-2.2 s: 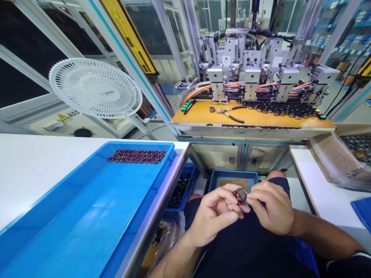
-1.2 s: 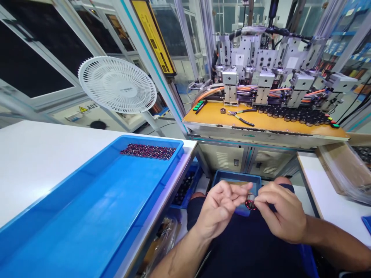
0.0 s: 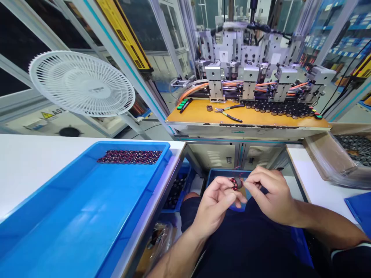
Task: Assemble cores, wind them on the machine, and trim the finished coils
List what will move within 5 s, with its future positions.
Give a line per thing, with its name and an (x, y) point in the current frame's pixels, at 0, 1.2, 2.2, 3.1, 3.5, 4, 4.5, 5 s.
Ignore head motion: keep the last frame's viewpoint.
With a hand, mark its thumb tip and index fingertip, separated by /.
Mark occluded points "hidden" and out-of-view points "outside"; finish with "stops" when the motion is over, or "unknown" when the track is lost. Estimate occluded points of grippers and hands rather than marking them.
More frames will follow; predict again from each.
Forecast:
round stator coil with red windings: (236, 184) (234, 180) (234, 180) (218, 181) (207, 178) (204, 177) (213, 175) (211, 177)
wire cutters with green and black handles: (227, 113) (227, 113) (227, 113) (227, 113) (224, 111) (245, 152) (240, 195) (235, 194)
left hand: (234, 195)/(231, 190) (218, 173)/(221, 172) (235, 189)/(236, 175) (218, 189)/(221, 184) (205, 185)/(207, 180) (204, 184)/(205, 179) (213, 183)/(215, 178) (212, 185)/(214, 179)
right hand: (247, 182)/(248, 192) (233, 187)/(230, 180) (242, 183)/(240, 185) (227, 160)/(231, 167) (224, 118)/(227, 110) (245, 160)/(237, 146) (245, 216)/(232, 186) (242, 214)/(226, 186)

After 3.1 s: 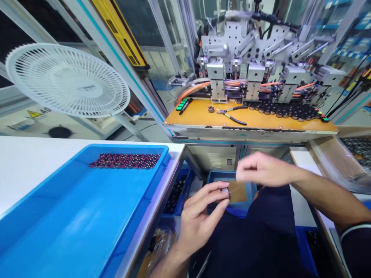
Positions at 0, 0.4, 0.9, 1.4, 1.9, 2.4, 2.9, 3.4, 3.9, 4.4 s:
round stator coil with red windings: (225, 193) (213, 190) (210, 190) (220, 186) (218, 188) (218, 188) (219, 194) (224, 196) (221, 197) (221, 199)
wire cutters with green and black handles: (231, 114) (227, 112) (252, 158) (249, 207) (244, 207) (244, 207) (249, 201) (253, 208) (248, 214) (247, 214)
left hand: (225, 201)/(230, 197) (212, 198)/(214, 193) (210, 196)/(211, 192) (220, 194)/(223, 190) (218, 197)/(221, 192) (218, 197)/(221, 192) (219, 202)/(210, 191) (221, 201)/(222, 192) (219, 207)/(211, 199) (218, 209)/(211, 200)
right hand: (235, 170)/(239, 177) (228, 119)/(230, 111) (252, 166)/(243, 152) (255, 230)/(239, 197) (251, 229)/(235, 198) (247, 224)/(232, 201) (251, 219)/(239, 194) (263, 232)/(247, 201) (263, 243)/(238, 211) (261, 244)/(235, 208)

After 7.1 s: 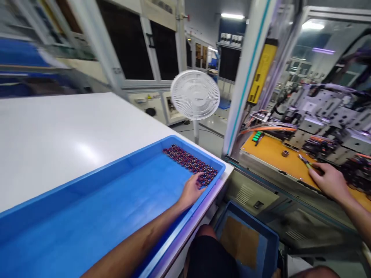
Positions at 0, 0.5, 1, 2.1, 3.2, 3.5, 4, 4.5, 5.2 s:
round stator coil with copper windings: (285, 154) (285, 154) (288, 152) (288, 271) (231, 241) (251, 241) (298, 266) outside outside
left hand: (207, 187)/(205, 175) (231, 171)/(221, 157) (308, 156)/(301, 149) outside/(294, 244) (243, 259)/(226, 227) (270, 265)/(251, 229) outside/(347, 275) outside outside
right hand: (310, 169)/(311, 167) (306, 168)/(309, 167) (316, 171)/(318, 165) outside (297, 178)/(293, 172) (326, 252)/(313, 245) outside outside outside

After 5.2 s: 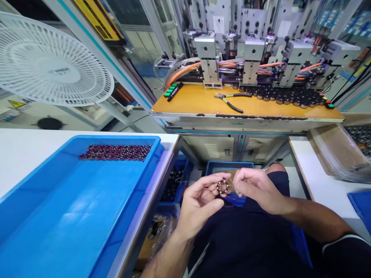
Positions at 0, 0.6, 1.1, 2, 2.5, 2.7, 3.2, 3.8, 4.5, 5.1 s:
round stator coil with copper windings: (224, 188) (225, 198) (230, 206) (226, 206) (220, 197) (216, 200) (220, 208) (218, 212) (217, 221) (217, 221)
left hand: (223, 200)/(223, 181) (229, 206)/(227, 192) (233, 218)/(233, 199) (229, 218)/(228, 203) (225, 207)/(220, 192) (221, 210)/(218, 196) (224, 221)/(224, 203) (223, 232)/(222, 202) (221, 250)/(223, 220) (216, 247)/(223, 214)
right hand: (234, 186)/(238, 194) (234, 196)/(241, 197) (222, 190)/(231, 195) (235, 201)/(236, 211) (223, 207)/(231, 203) (230, 200)/(238, 205) (226, 208)/(229, 210) (227, 219)/(230, 221) (242, 214)/(235, 209) (230, 227)/(225, 223)

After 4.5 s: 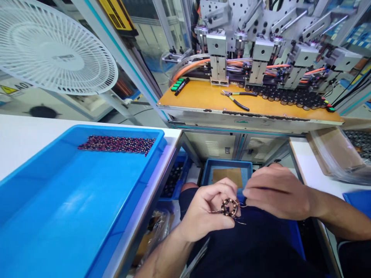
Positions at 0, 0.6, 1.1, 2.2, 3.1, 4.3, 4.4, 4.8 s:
round stator coil with copper windings: (230, 207) (229, 207) (229, 201) (236, 201) (232, 202) (236, 183) (235, 188) (238, 188)
left hand: (236, 231)/(235, 206) (231, 229)/(234, 202) (241, 219)/(236, 196) (220, 204)/(236, 195) (221, 189)/(240, 208) (226, 200)/(227, 185) (213, 196)/(218, 184) (232, 187)/(244, 197)
right hand: (253, 202)/(246, 197) (241, 213)/(237, 209) (241, 200)/(236, 203) (249, 206)/(244, 207) (245, 203)/(242, 205) (251, 183)/(246, 188) (250, 183)/(245, 187) (250, 190)/(246, 193)

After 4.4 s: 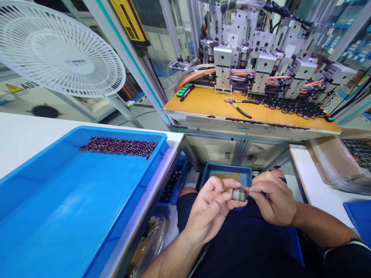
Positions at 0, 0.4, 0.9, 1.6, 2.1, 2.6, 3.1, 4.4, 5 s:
round stator coil with copper windings: (239, 195) (242, 195) (240, 194) (238, 191) (234, 186) (247, 183) (240, 189) (232, 191) (218, 187)
left hand: (219, 203)/(223, 191) (236, 194)/(247, 204) (220, 200)/(220, 188) (240, 203)/(226, 197) (234, 198)/(228, 189) (218, 171)/(219, 170) (242, 195)/(244, 183) (231, 200)/(237, 192) (217, 197)/(221, 192)
right hand: (254, 190)/(249, 194) (254, 197)/(250, 200) (250, 186)/(247, 193) (249, 183)/(248, 191) (237, 193)/(243, 198) (245, 189)/(247, 180) (246, 198)/(242, 191) (244, 187)/(249, 198) (234, 109)/(237, 99)

